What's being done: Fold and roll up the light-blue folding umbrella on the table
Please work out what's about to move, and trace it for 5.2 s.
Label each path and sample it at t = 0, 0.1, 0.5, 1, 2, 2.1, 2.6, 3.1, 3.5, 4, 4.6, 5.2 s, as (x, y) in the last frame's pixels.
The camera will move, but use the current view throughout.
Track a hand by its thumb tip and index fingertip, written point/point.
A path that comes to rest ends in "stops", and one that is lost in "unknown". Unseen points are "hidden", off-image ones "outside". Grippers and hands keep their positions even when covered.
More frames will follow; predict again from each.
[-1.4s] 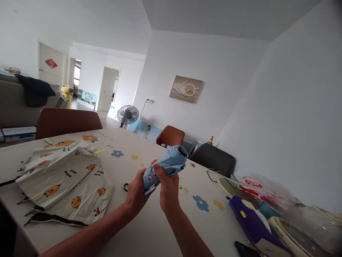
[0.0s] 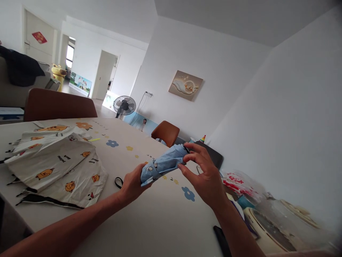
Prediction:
light-blue folding umbrella: (162, 164) (162, 165) (167, 169) (169, 173) (177, 171) (180, 174) (172, 168) (159, 160) (160, 166) (162, 166) (175, 171) (175, 165)
left hand: (149, 180)/(148, 166) (150, 181)/(149, 167) (153, 187)/(153, 173) (156, 192)/(154, 179) (152, 187)/(150, 161) (156, 196)/(156, 166) (157, 192)/(154, 186) (139, 168)/(137, 157) (141, 169)/(137, 155) (145, 174)/(143, 157) (157, 182)/(155, 193) (163, 187)/(162, 182)
right hand: (181, 163)/(185, 165) (182, 164)/(187, 167) (187, 160)/(189, 151) (186, 170)/(191, 151) (190, 167)/(189, 156) (197, 170)/(196, 156) (189, 161)/(187, 151) (149, 164)/(154, 154) (148, 171)/(154, 158) (152, 172)/(157, 159) (186, 160)/(181, 159) (172, 161)/(175, 158)

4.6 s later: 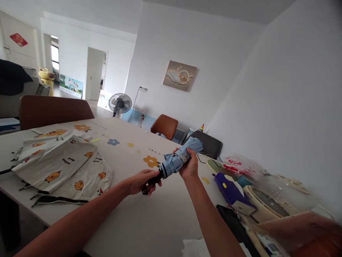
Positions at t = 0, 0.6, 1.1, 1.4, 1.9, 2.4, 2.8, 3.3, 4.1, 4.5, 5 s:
light-blue folding umbrella: (177, 161) (177, 155) (176, 151) (171, 155) (177, 154) (173, 155) (176, 155) (173, 153) (174, 156) (180, 164) (182, 164)
left hand: (160, 172)/(160, 183) (167, 176)/(165, 172) (171, 172)/(169, 168) (171, 172)/(168, 169) (172, 173)/(171, 173) (167, 172)/(168, 170) (169, 172)/(164, 167) (168, 170)/(165, 169) (162, 173)/(162, 166) (164, 176)/(166, 164) (178, 171)/(174, 178)
right hand: (186, 149)/(181, 148) (173, 151)/(176, 149) (167, 159)/(174, 155) (167, 161)/(166, 160) (175, 164)/(170, 158) (165, 163)/(169, 161) (168, 163)/(171, 159) (167, 163)/(167, 160) (178, 154)/(173, 154) (183, 158)/(181, 159) (187, 159)/(179, 159)

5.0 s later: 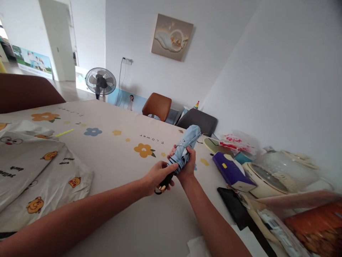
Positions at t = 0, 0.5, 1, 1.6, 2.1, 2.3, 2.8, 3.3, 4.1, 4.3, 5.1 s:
light-blue folding umbrella: (181, 153) (183, 143) (181, 144) (178, 141) (173, 144) (173, 143) (170, 140) (179, 140) (173, 144) (171, 143) (159, 130)
left hand: (178, 163)/(172, 169) (172, 167)/(172, 159) (169, 168)/(170, 157) (172, 165)/(169, 162) (170, 162)/(166, 164) (167, 158)/(166, 165) (156, 151)/(168, 164) (163, 158)/(158, 150) (149, 150)/(152, 142) (147, 148)/(151, 140) (154, 141)/(155, 149)
right hand: (188, 146)/(177, 146) (174, 154)/(171, 144) (169, 158)/(167, 149) (176, 143)/(171, 142) (187, 136)/(173, 136) (183, 138)/(176, 139) (179, 140)/(180, 141) (180, 145)/(181, 144) (171, 143)/(170, 142) (169, 145)/(168, 150) (182, 148)/(184, 153)

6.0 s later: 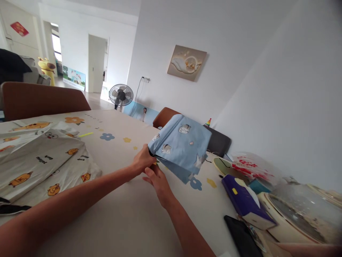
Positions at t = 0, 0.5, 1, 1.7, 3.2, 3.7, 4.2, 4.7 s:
light-blue folding umbrella: (175, 145) (181, 151) (193, 148) hidden (154, 119) (169, 139) (182, 158) (190, 141)
right hand: (147, 167)/(145, 164) (168, 157)/(165, 157) (178, 163)/(178, 161) (160, 174)/(158, 172) (145, 180)/(146, 170) (167, 160)/(161, 162) (176, 161)/(161, 165) (170, 162)/(169, 159)

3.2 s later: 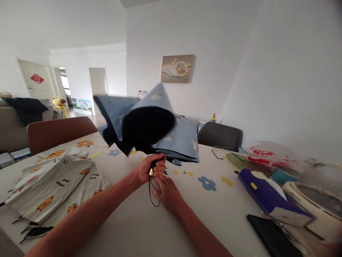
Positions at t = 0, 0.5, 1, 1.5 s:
light-blue folding umbrella: (150, 128) (167, 145) (183, 160) (187, 143)
left hand: (163, 155)/(165, 160) (165, 165)/(161, 168) (174, 184)/(172, 185) (168, 162)/(166, 165)
right hand: (154, 189)/(154, 179) (169, 165)/(164, 168) (177, 165)/(164, 171) (173, 167)/(172, 163)

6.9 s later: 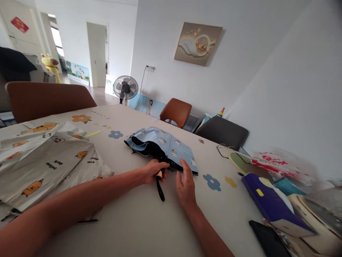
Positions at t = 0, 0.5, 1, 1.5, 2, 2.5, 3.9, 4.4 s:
light-blue folding umbrella: (161, 148) (169, 156) (169, 155) (170, 156) (174, 158) (174, 159) (173, 159) (171, 156)
left hand: (169, 164)/(167, 167) (173, 162)/(174, 176) (169, 165)/(169, 173) stops
right hand: (179, 172)/(180, 159) (177, 173)/(173, 161) (196, 167)/(199, 159) (204, 172)/(205, 178) (211, 163)/(208, 164) (199, 164)/(191, 163) (192, 164)/(188, 159) (185, 151)/(189, 145)

